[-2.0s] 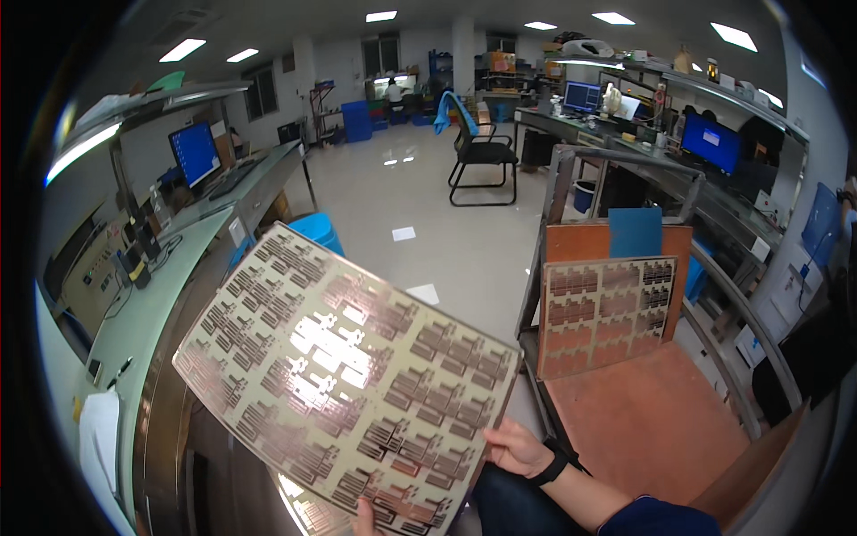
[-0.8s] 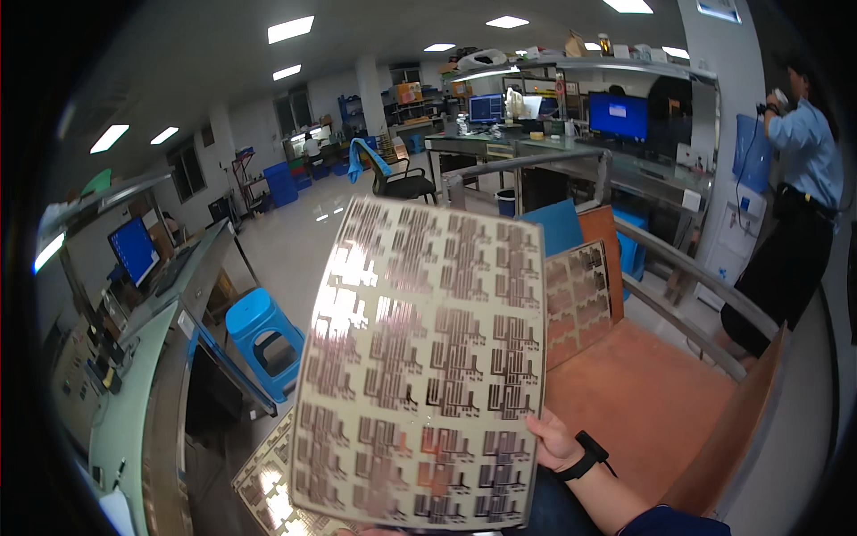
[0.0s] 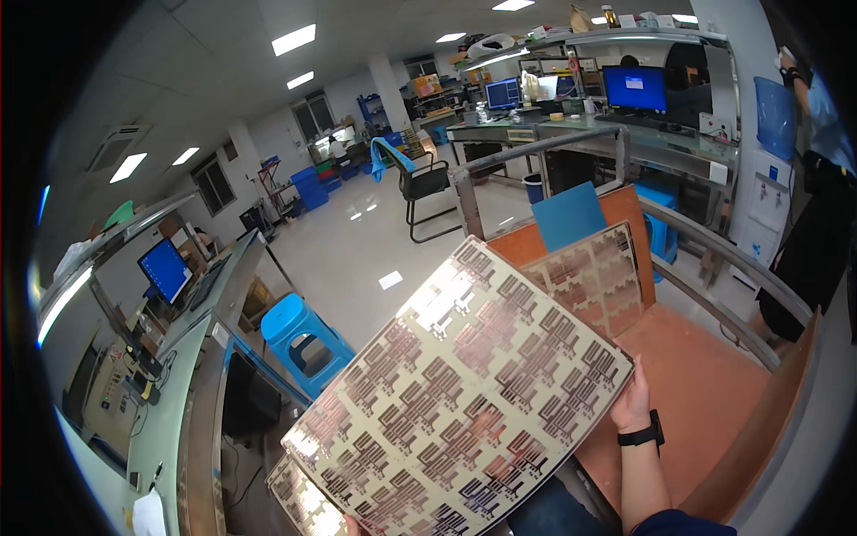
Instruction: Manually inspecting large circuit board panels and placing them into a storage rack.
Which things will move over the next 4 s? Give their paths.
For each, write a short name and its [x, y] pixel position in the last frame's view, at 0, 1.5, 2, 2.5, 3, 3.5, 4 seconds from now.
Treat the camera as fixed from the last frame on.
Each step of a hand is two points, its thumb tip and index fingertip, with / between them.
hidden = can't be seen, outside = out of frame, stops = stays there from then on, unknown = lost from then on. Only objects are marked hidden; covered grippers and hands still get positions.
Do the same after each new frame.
large copper-patterned circuit board panel: [453, 395] [413, 443] [424, 453] [417, 442] [439, 437] [434, 455] [447, 451]
left hand: [355, 518]/[362, 507] [347, 533]/[353, 525] outside/[357, 534] outside/[352, 535] [344, 535]/[357, 534] outside outside
right hand: [640, 354]/[614, 341] [513, 176]/[520, 146] [531, 362]/[521, 344] [530, 397]/[528, 388] [569, 403]/[562, 400] [573, 391]/[561, 390] [570, 377]/[554, 372]

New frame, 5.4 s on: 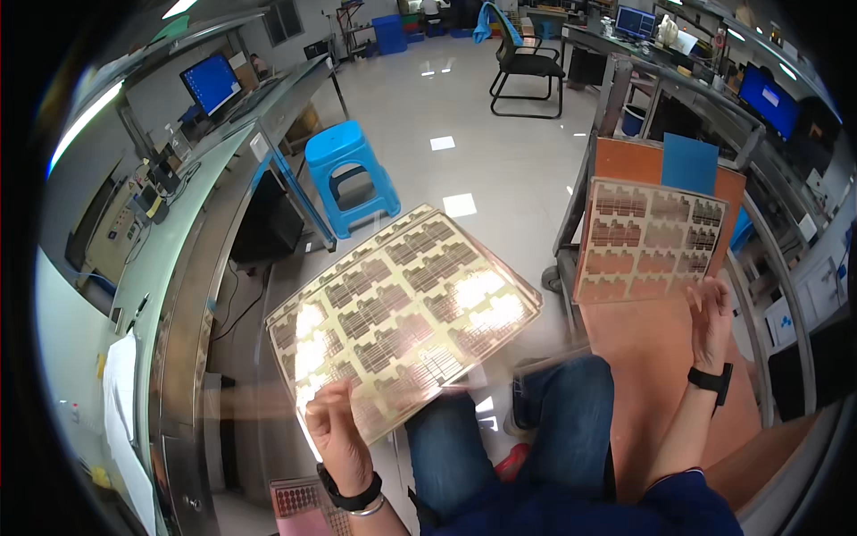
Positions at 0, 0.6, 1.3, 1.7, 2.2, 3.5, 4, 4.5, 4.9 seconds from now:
large copper-patterned circuit board panel: [495, 371] [523, 358] [514, 327] [549, 345] [611, 330] [722, 294] [677, 317] [653, 235] [652, 234]
left hand: [333, 410]/[334, 397] [346, 402]/[365, 386] [318, 415]/[321, 407] [383, 404]/[369, 381] [402, 404]/[412, 393] outside outside [475, 505]/[501, 507] [470, 459]/[505, 458]
right hand: [709, 290]/[704, 274] [685, 297]/[670, 285] [710, 300]/[701, 290] [694, 291]/[680, 280] [684, 325]/[667, 310] [772, 344]/[771, 330] [720, 310]/[717, 302] [565, 262]/[601, 240] [571, 272]/[603, 245]

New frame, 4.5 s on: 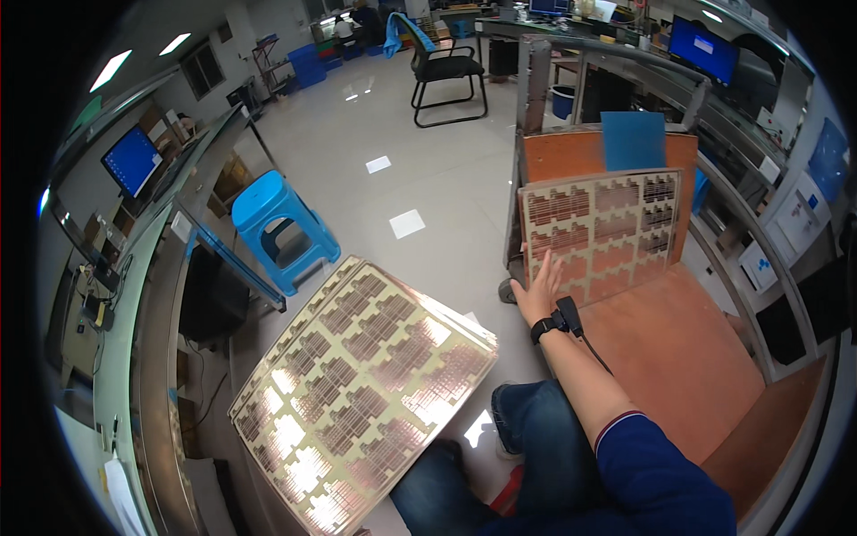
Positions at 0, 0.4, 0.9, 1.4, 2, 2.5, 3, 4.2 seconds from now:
large copper-patterned circuit board panel: [355, 386] [355, 386] [355, 386] [341, 402] [312, 411] [352, 431] [326, 456] [324, 407]
left hand: outside outside [371, 524]/[389, 501] [301, 501]/[299, 494] [278, 520]/[284, 509] [286, 520]/[296, 513] [251, 529]/[250, 523] [370, 525]/[362, 487]
right hand: [511, 282]/[546, 249] [521, 289]/[549, 253] [534, 281]/[562, 252] [496, 359]/[488, 343] [498, 323]/[489, 301] [576, 315]/[557, 307] [624, 306]/[610, 285] [524, 392]/[502, 371]

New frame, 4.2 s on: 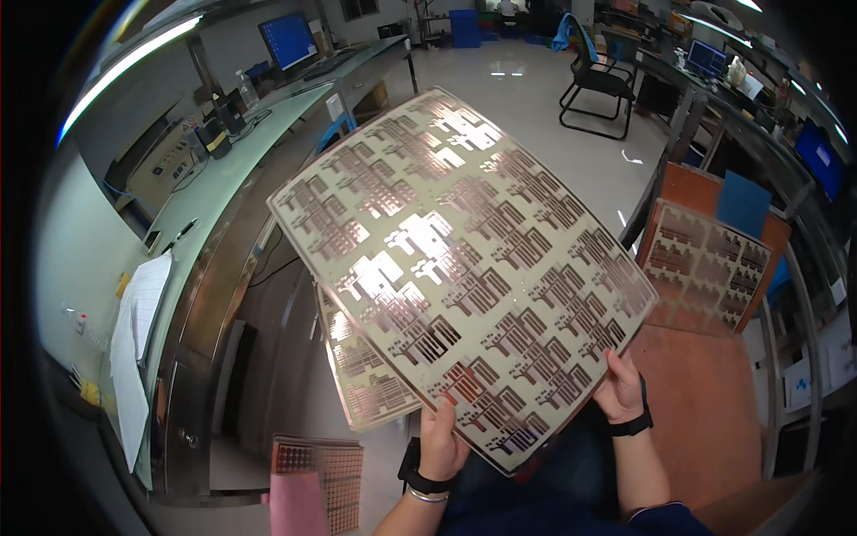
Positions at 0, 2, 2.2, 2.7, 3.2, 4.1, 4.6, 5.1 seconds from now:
large copper-patterned circuit board panel: [469, 275] [600, 321] [617, 315] [623, 378] [598, 349] [663, 327] [760, 261] [735, 353]
left hand: [439, 407]/[444, 372] [372, 375]/[380, 372] [365, 374]/[375, 371] [341, 394]/[347, 379] [392, 386]/[394, 361] [412, 386]/[419, 365] [477, 391]/[477, 356] [452, 374]/[462, 360]
right hand: [615, 345]/[603, 324] [712, 336]/[697, 318] [707, 333]/[697, 316] [749, 318]/[744, 305] [700, 332]/[688, 320] [692, 337]/[676, 323] [681, 365]/[682, 337] [763, 397]/[764, 386]

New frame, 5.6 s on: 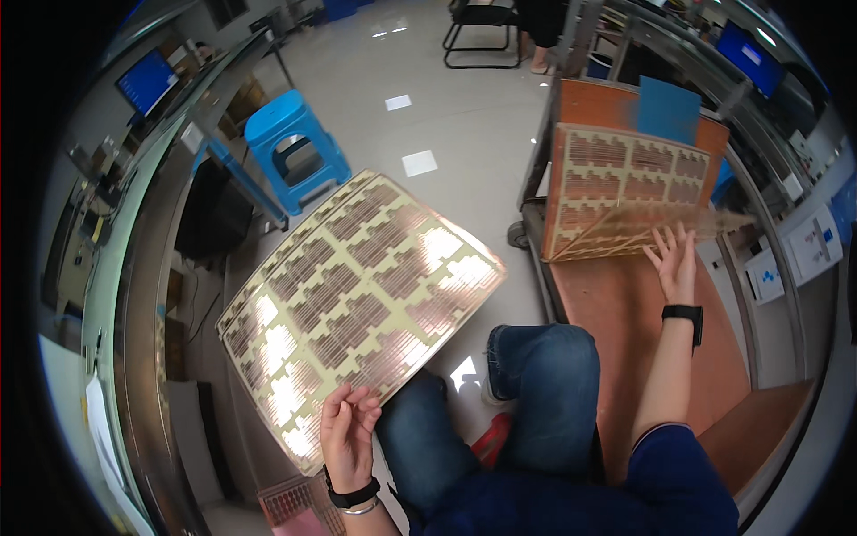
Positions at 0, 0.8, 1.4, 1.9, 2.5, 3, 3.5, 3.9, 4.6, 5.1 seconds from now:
large copper-patterned circuit board panel: [643, 230] [605, 221] stops
large copper-patterned circuit board panel: [351, 306] [339, 327] [315, 310] [377, 333] [402, 393] [379, 393] [371, 301] [398, 315] [443, 314] [444, 288]
left hand: [341, 405]/[347, 388] [279, 423]/[276, 418] [243, 438]/[243, 423] [261, 429]/[267, 423] [244, 419]/[241, 397] [276, 441]/[281, 414] [341, 417]/[341, 389] [327, 416]/[331, 396] [295, 417]/[323, 383] [319, 404]/[322, 387]
right hand: [690, 231]/[678, 222] [495, 279]/[490, 256] [523, 226]/[517, 211] [604, 244]/[584, 241] [626, 231]/[587, 223] [575, 288]/[548, 284] [607, 293]/[576, 276] [616, 306]/[598, 284] [591, 284]/[564, 267] [682, 273]/[654, 239]

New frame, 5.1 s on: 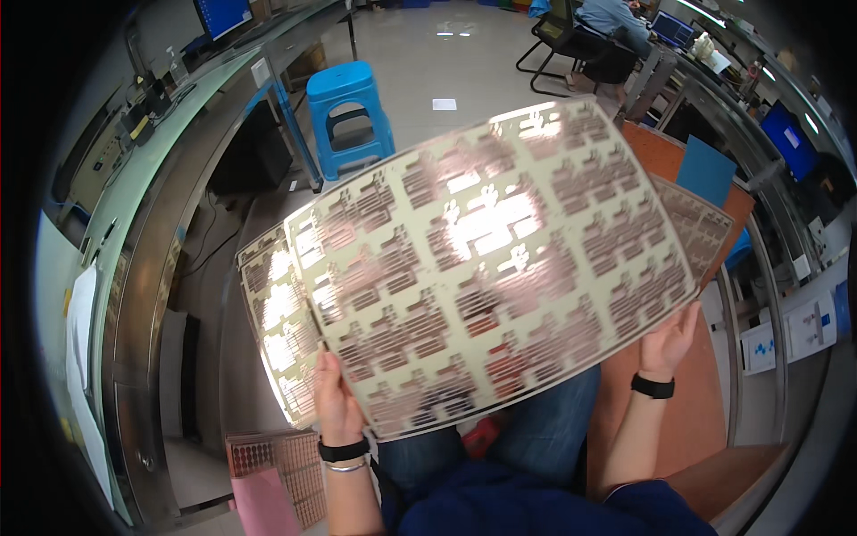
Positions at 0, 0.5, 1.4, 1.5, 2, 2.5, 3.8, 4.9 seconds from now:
large copper-patterned circuit board panel: [495, 265] [500, 300] [509, 311] [508, 309] [508, 315] [505, 299] [539, 265] [461, 334]
left hand: [333, 354]/[340, 339] [308, 358]/[316, 347] [311, 358]/[317, 350] [310, 358]/[317, 351] [313, 353]/[325, 359] [291, 355]/[295, 334] [281, 357]/[286, 332] [269, 356]/[270, 320]
right hand: [694, 303]/[675, 270] [668, 315]/[661, 295] [654, 332]/[646, 311] [656, 336]/[646, 317] [654, 335]/[642, 319] [648, 334]/[637, 316] [708, 288]/[701, 267] [636, 307]/[616, 297]

